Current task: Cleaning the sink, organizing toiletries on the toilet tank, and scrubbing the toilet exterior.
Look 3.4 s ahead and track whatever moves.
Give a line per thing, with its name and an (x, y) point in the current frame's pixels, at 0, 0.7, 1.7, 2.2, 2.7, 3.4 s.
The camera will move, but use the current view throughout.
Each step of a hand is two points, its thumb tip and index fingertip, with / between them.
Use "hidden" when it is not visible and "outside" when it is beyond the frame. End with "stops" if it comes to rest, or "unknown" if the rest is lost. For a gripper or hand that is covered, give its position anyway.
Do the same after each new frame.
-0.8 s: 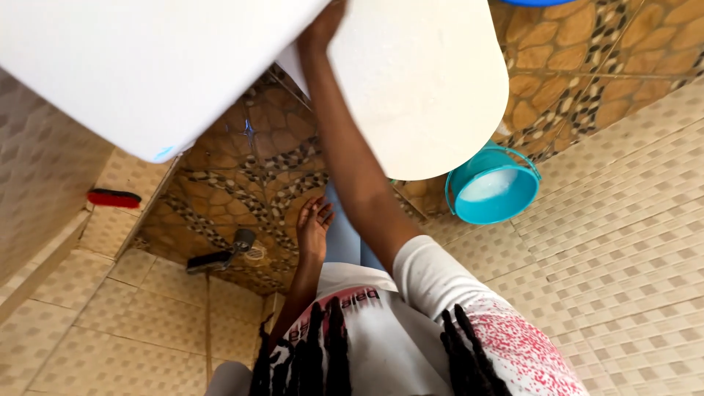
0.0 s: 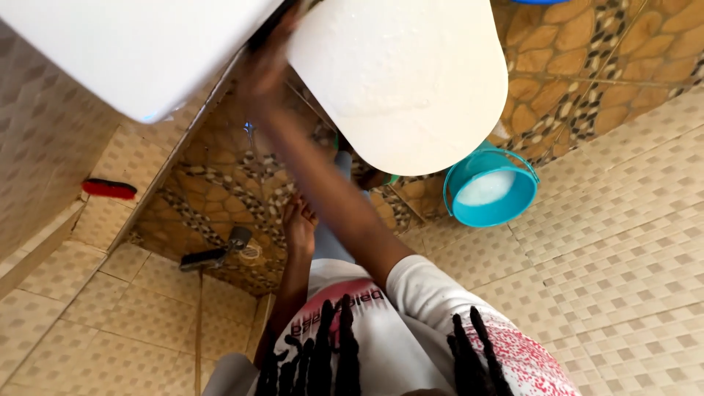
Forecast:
dark scouring pad: (271, 24) (204, 59) (295, 21) (323, 9) (497, 65) (462, 124)
left hand: (299, 202)/(303, 196) (297, 200)/(298, 195) (295, 194)/(298, 186) (292, 193)/(295, 181) (293, 196)/(296, 184) (299, 199)/(300, 188)
right hand: (285, 37)/outside (176, 124)/(217, 58) unknown

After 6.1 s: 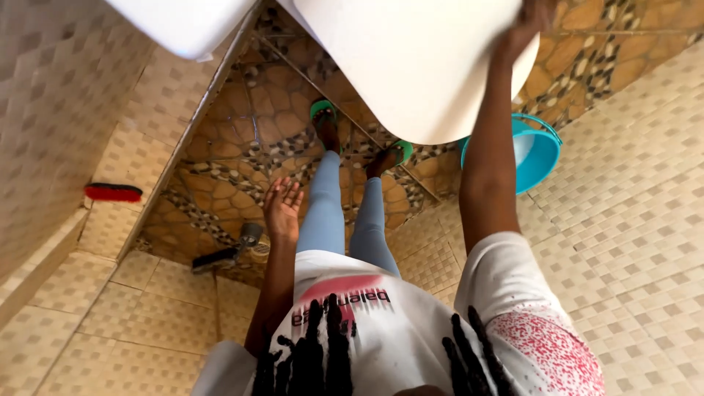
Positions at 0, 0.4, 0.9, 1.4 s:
dark scouring pad: hidden (451, 108) (337, 60) (454, 87)
right hand: (535, 29)/(560, 1) (438, 115)/(443, 97) (328, 82)/(317, 57) (449, 105)/(450, 88)

